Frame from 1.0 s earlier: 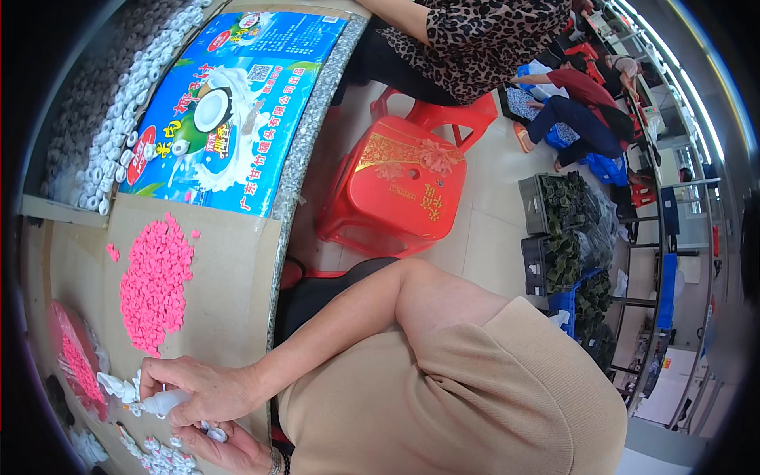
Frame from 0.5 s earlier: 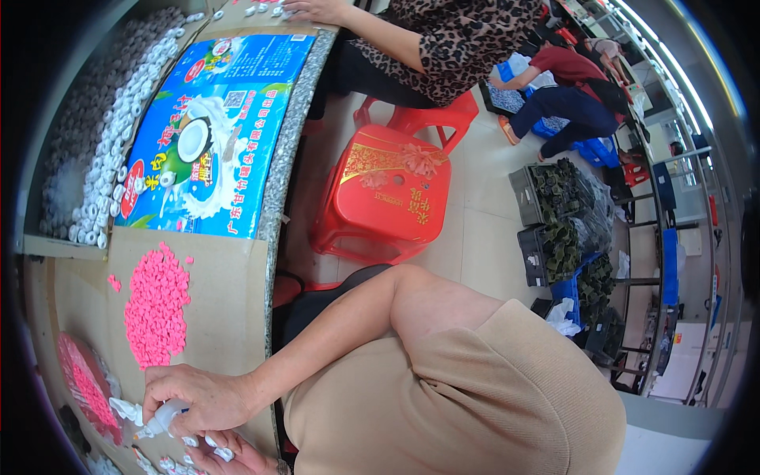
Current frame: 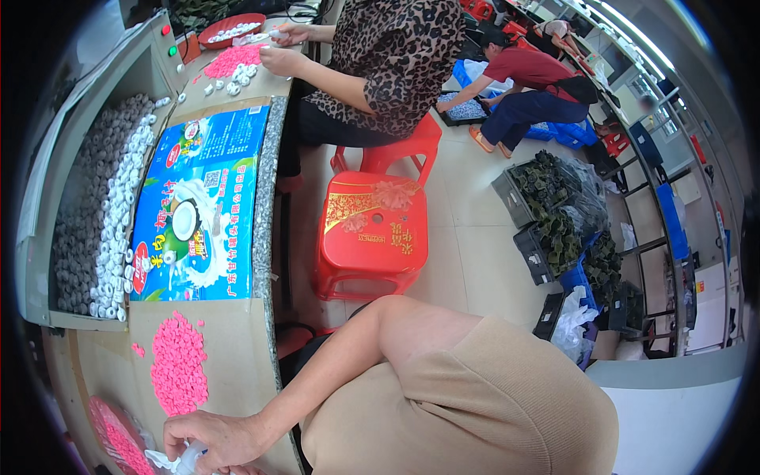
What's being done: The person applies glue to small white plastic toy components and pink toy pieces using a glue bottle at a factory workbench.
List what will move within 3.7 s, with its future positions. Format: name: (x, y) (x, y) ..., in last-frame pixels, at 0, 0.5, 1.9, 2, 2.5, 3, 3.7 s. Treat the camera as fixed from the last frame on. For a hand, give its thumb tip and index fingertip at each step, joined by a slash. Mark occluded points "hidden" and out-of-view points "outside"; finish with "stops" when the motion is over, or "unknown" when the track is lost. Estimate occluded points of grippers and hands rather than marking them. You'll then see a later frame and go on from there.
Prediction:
translucent glue bottle with needle tip: (190, 457) (195, 463) (206, 421) (207, 423) stops
handful of white plastic toy components: outside outside (240, 462) stops
left hand: outside/(216, 470) outside/(218, 469) (227, 467)/(219, 447) (225, 466)/(217, 446) stops
right hand: (211, 473)/(184, 457) outside/(192, 457) (205, 422)/(192, 410) (206, 424)/(193, 410) (215, 433)/(202, 415) (216, 435)/(204, 421) (213, 430)/(202, 414)

